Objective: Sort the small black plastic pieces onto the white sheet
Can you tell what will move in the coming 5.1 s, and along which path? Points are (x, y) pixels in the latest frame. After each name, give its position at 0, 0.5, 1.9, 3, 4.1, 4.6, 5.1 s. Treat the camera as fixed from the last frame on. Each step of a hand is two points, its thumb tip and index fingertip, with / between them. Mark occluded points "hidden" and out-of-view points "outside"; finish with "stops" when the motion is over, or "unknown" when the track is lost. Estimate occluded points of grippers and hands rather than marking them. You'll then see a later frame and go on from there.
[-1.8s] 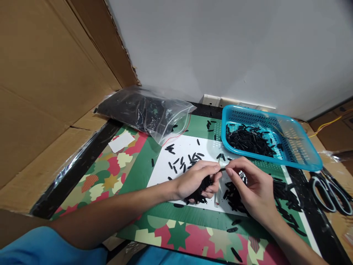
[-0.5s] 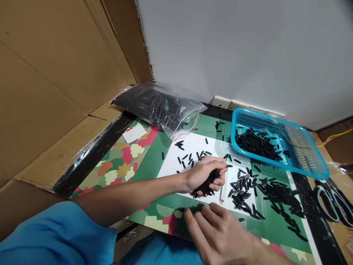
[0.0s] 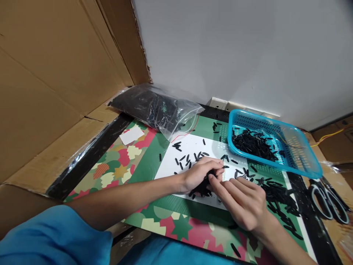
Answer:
handful of small black plastic pieces: (203, 187) (205, 184) (208, 183) (205, 183) (207, 176) (207, 175) (207, 178)
left hand: (226, 164)/(218, 174) (226, 164)/(218, 173) (229, 164)/(219, 176) (227, 161)/(219, 172) (225, 158)/(217, 167) (226, 159)/(218, 165) (222, 154)/(220, 167)
right hand: (219, 190)/(212, 178) (198, 220)/(191, 204) (198, 204)/(192, 195) (232, 168)/(229, 163) (232, 167)/(229, 165) (233, 166)/(230, 166) (252, 148)/(253, 140)

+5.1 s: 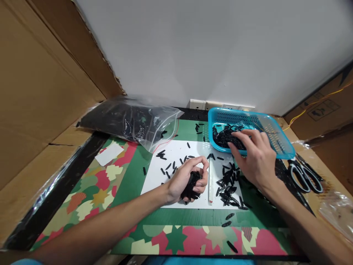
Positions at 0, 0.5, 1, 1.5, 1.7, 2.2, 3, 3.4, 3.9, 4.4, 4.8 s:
left hand: (203, 158)/(204, 171) (199, 155)/(209, 167) (207, 158)/(212, 170) (203, 156)/(206, 169) (206, 162)/(207, 172) (209, 165)/(204, 176) (208, 166)/(204, 177) (208, 166)/(203, 178) (209, 166)/(203, 180) (209, 165)/(203, 181) (207, 162)/(208, 174)
right hand: (230, 145)/(229, 138) (204, 181)/(197, 176) (202, 183)/(197, 180) (214, 171)/(209, 170) (221, 167)/(217, 169) (217, 171)/(215, 163) (218, 168)/(216, 170) (217, 170)/(216, 172) (218, 169)/(217, 174) (237, 153)/(234, 153) (222, 171)/(213, 164)

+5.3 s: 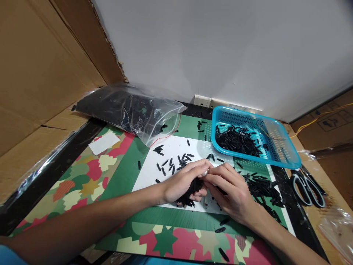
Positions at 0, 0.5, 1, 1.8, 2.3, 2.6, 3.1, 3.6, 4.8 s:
left hand: (211, 163)/(210, 173) (211, 167)/(203, 179) (211, 166)/(204, 176) (210, 165)/(202, 178) (209, 165)/(202, 176) (209, 165)/(202, 177) (209, 166)/(202, 177) (209, 164)/(208, 174) (210, 168)/(203, 179)
right hand: (209, 183)/(201, 180) (220, 176)/(213, 174) (217, 176)/(212, 172) (217, 173)/(214, 173) (218, 174)/(214, 171) (218, 174)/(214, 172) (219, 175)/(215, 172) (240, 155)/(241, 147) (219, 177)/(216, 177)

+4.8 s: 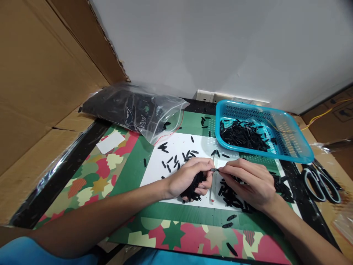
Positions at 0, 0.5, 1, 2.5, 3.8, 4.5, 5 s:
left hand: (215, 164)/(208, 174) (214, 164)/(208, 174) (214, 162)/(207, 174) (213, 158)/(215, 168) (215, 162)/(209, 175) stops
right hand: (224, 173)/(221, 172) (223, 172)/(220, 170) (224, 171)/(221, 170) (213, 181)/(207, 178) (222, 166)/(218, 167) stops

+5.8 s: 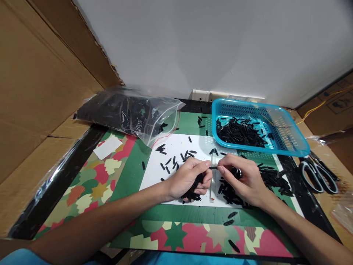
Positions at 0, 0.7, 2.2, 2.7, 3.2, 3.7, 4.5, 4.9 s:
left hand: (213, 161)/(204, 182) (212, 162)/(205, 180) (212, 160)/(206, 174) (211, 161)/(206, 173) stops
right hand: (220, 168)/(219, 173) (247, 150)/(246, 150) (218, 162)/(218, 171) (218, 164)/(218, 169) (218, 164)/(217, 166) (218, 166)/(217, 166) (221, 168)/(218, 171) (221, 168)/(219, 167)

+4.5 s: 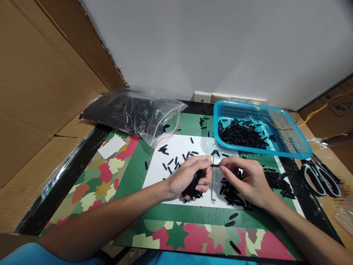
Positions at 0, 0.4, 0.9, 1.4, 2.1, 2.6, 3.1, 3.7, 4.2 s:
right hand: (222, 169)/(220, 172) (223, 168)/(221, 167) (221, 169)/(222, 169) (222, 171)/(224, 172) (223, 167)/(224, 168) (224, 167)/(223, 168) (224, 168)/(224, 168) (223, 171)/(225, 174) (238, 168)/(241, 173)

